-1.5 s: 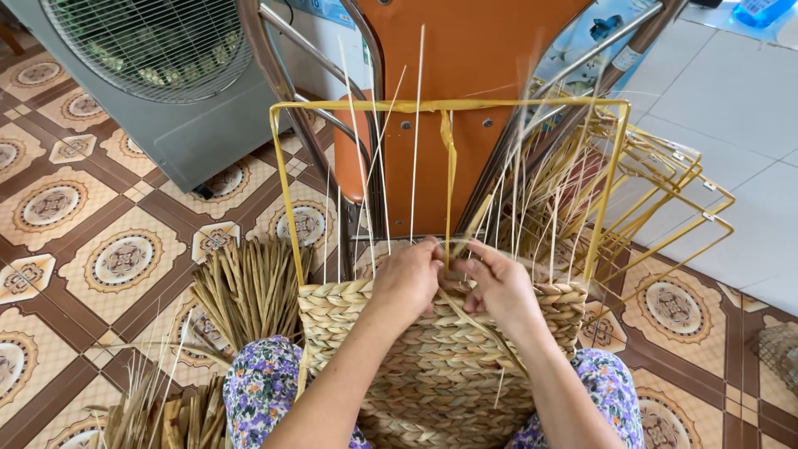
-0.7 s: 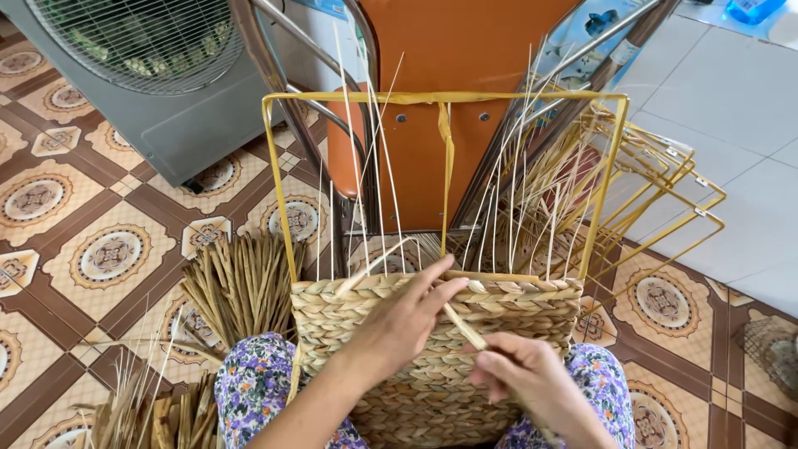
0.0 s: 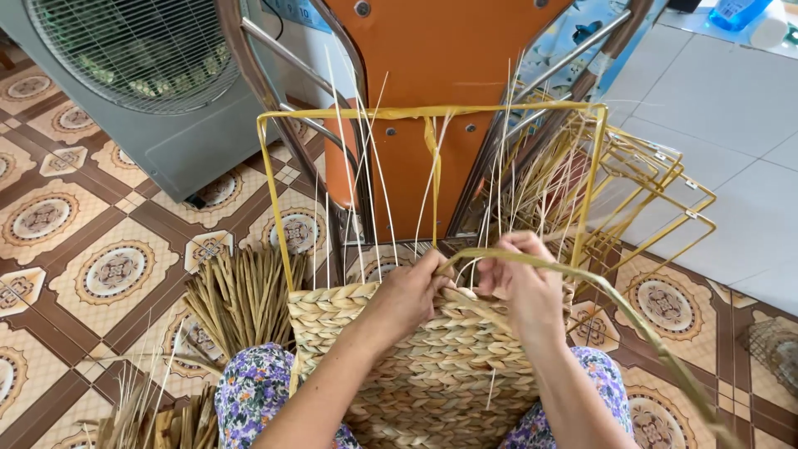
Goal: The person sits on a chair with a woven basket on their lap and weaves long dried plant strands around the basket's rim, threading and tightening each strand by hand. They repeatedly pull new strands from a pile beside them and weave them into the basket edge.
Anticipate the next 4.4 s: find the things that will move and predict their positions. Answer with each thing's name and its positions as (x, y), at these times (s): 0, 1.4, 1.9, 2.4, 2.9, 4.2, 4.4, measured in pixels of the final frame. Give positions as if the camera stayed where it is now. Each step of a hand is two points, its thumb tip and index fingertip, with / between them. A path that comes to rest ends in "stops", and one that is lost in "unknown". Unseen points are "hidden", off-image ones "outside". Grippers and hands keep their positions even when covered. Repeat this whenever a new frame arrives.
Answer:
woven basket panel on yellow wire frame: (430, 352) (432, 354) (427, 356) (421, 351) (413, 345) (429, 343) (429, 343)
greenish dried plant strand: (598, 284) (468, 264) (528, 340) (485, 296) (499, 306) stops
short tan dried plant strand: (480, 309) hidden (493, 282) (483, 278) (491, 276) stops
kinked dried plant strand: (294, 374) (294, 374) (294, 374) (294, 374) (257, 436) outside (294, 448)
left hand: (445, 276)/(445, 284) (467, 286)/(463, 279) (474, 276)/(482, 273) (235, 345)/(233, 323) (276, 427)/(256, 413) outside (137, 409)/(161, 389)
right hand: (496, 250)/(489, 246) (474, 284)/(473, 260) (498, 284)/(503, 273) (502, 281)/(507, 276) (531, 303)/(530, 299) (365, 399)/(355, 397) (356, 391)/(345, 396)

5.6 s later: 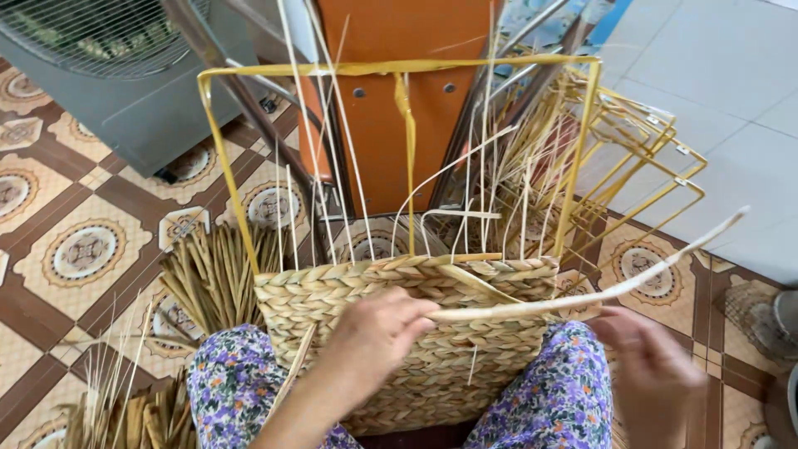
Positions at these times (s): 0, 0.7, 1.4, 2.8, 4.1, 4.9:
greenish dried plant strand: (480, 284) (491, 295) hidden (626, 257) (488, 263) (530, 330)
long pale dried plant strand: (586, 299) (626, 288) (614, 278) (504, 304) (604, 287) (624, 322)
left hand: (430, 325)/(435, 313) (457, 269)/(458, 259) (453, 267)/(449, 265) (466, 254)/(464, 257) (479, 259)/(483, 254) (476, 252)/(477, 259)
right hand: (617, 320)/(613, 308) (499, 264)/(489, 246) (459, 278)/(471, 265) (539, 254)/(535, 262) (498, 278)/(506, 270) (553, 245)/(535, 254)

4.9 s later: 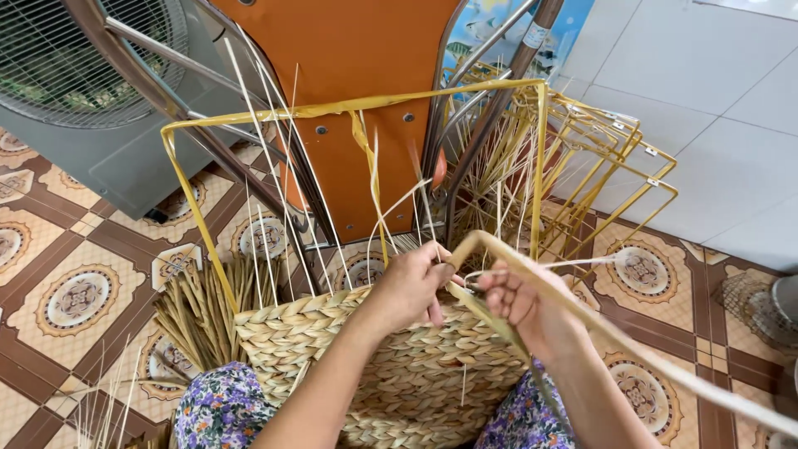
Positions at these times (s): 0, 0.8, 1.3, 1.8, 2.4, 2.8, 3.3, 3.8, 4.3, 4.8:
woven basket panel on yellow wire frame: (393, 359) (394, 354) (402, 361) (399, 361) (402, 358) (403, 350) (396, 349) (395, 354) (409, 353) (411, 346)
greenish dried plant strand: (511, 339) (512, 346) (571, 312) (630, 278) (519, 275) (552, 269) (492, 320) (555, 350) (569, 350) (682, 281)
long pale dried plant strand: (598, 324) (591, 288) (580, 245) (491, 291) (561, 332) (516, 299) (612, 170) (672, 157) (545, 271) (552, 280)
left hand: (451, 265)/(453, 272) (457, 283)/(448, 258) (486, 277)/(476, 280) (478, 263)/(475, 265) (493, 263)/(497, 265) (488, 279)/(483, 249) (491, 270)/(484, 271) (500, 263)/(494, 268) (503, 258)/(506, 257) (529, 274)/(523, 261)
right hand: (523, 253)/(506, 263) (520, 291)/(533, 288) (523, 277)/(520, 263) (517, 272)/(506, 268) (544, 288)/(544, 273) (532, 316)/(541, 302) (516, 268)/(522, 269) (531, 272)/(529, 250) (556, 278)/(571, 275) (556, 268)/(564, 262)

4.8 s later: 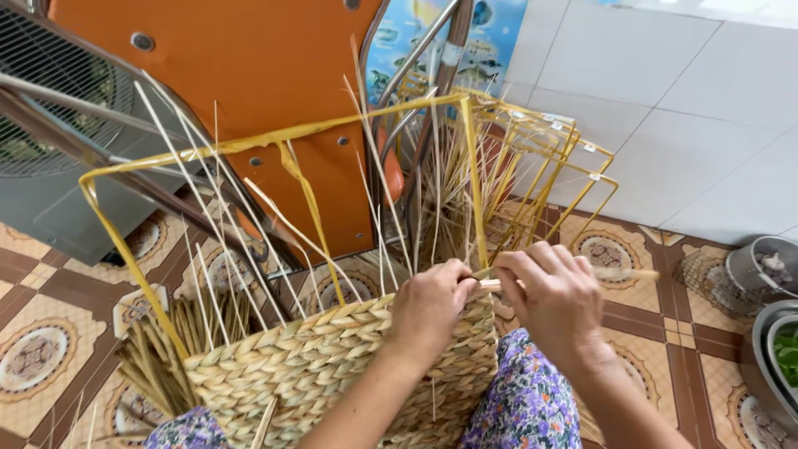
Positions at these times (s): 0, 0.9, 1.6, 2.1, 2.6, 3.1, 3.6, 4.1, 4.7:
woven basket panel on yellow wire frame: (349, 374) (345, 379) (323, 375) (323, 375) (352, 375) (360, 366) (358, 366) (356, 363) (415, 320)
greenish dried plant strand: (605, 273) (485, 270) (478, 266) (478, 266) (526, 268) (489, 262) (561, 261) hidden hidden
kinked dried plant strand: (264, 422) (264, 422) outside (385, 407) (690, 387) (472, 362) (512, 268) (672, 232) (587, 252)
long pale dried plant strand: (490, 286) (522, 328) (475, 313) (475, 313) (538, 332) (540, 333) (518, 332) (507, 282) (483, 126)
left hand: (471, 282)/(465, 270) (467, 267)/(473, 260) (250, 434)/(239, 427) (371, 429)/(376, 415) (473, 286)/(466, 268) (471, 291)/(468, 284) (467, 259)/(465, 256) (470, 272)/(472, 258) (477, 262)/(467, 268)
right hand: (495, 273)/(503, 266) (501, 276)/(503, 264) (539, 288)/(535, 284) (403, 397)/(389, 376) (707, 259)/(693, 245) (490, 272)/(481, 255) (499, 314)/(504, 298) (512, 292)/(521, 279) (488, 249)/(469, 243)

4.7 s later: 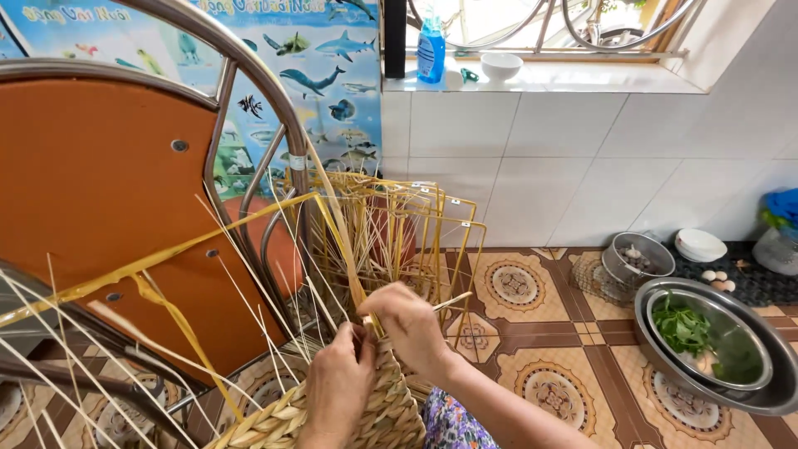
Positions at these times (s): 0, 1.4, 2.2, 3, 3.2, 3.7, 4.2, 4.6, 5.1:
woven basket panel on yellow wire frame: (312, 418) outside outside outside outside outside outside outside outside
greenish dried plant strand: hidden hidden hidden (333, 422) (336, 426) (342, 435) (362, 435) hidden hidden
kinked dried plant strand: (451, 302) (438, 344) (376, 423) (444, 408) (441, 416) (233, 324) (215, 397) outside outside
long pale dried plant strand: (334, 218) hidden hidden (359, 353) (364, 396) (363, 436) (381, 423) (377, 440) (297, 391)
left hand: (372, 334)/(366, 342) (388, 332)/(384, 330) (367, 330)/(356, 326) (374, 394)/(367, 379) outside (334, 381)/(343, 362) (361, 366)/(357, 348) (378, 392)/(340, 361) (276, 345)/(313, 367)
right hand: (377, 319)/(359, 319) (431, 342)/(417, 306) (385, 332)/(375, 322) (388, 348)/(384, 317) (391, 351)/(374, 319) (366, 332)/(364, 321) (368, 338)/(364, 336) (365, 324)/(363, 313) (350, 347)/(346, 337)

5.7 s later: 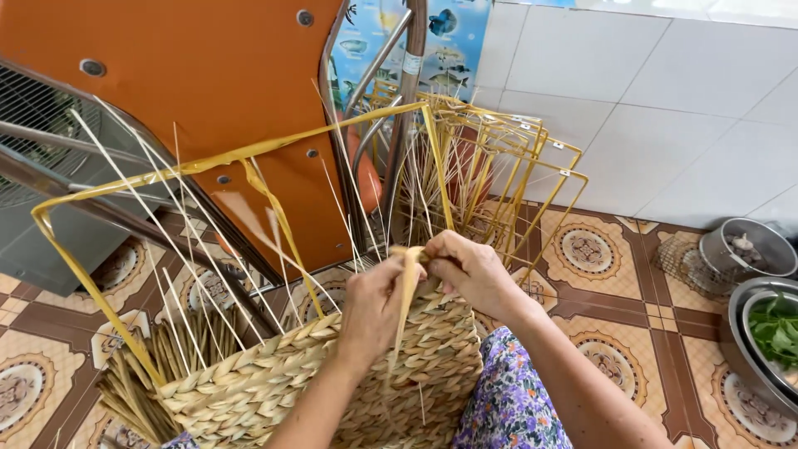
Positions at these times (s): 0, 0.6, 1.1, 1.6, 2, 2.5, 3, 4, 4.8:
kinked dried plant strand: (332, 297) (417, 275) (268, 362) (341, 198) (320, 235) (297, 288) (229, 289) (358, 336) (372, 342)
long pale dried plant strand: (404, 306) (296, 317) (329, 330) (363, 343) (391, 355) (314, 309) (227, 258) (294, 291) (351, 406)
left hand: (415, 270)/(422, 276) (396, 294)/(388, 276) (390, 312)/(405, 279) (401, 284)/(400, 279) (415, 295)/(418, 279) (427, 317)/(392, 302) (366, 306)/(359, 302) (345, 376)/(366, 354) (369, 334)/(380, 330)
right hand: (435, 263)/(430, 256) (429, 272)/(422, 261) (442, 254)/(435, 246) (422, 271)/(422, 265) (421, 270)/(411, 263) (418, 263)/(417, 254) (395, 285)/(395, 275) (407, 272)/(404, 263) (405, 275)/(400, 263)

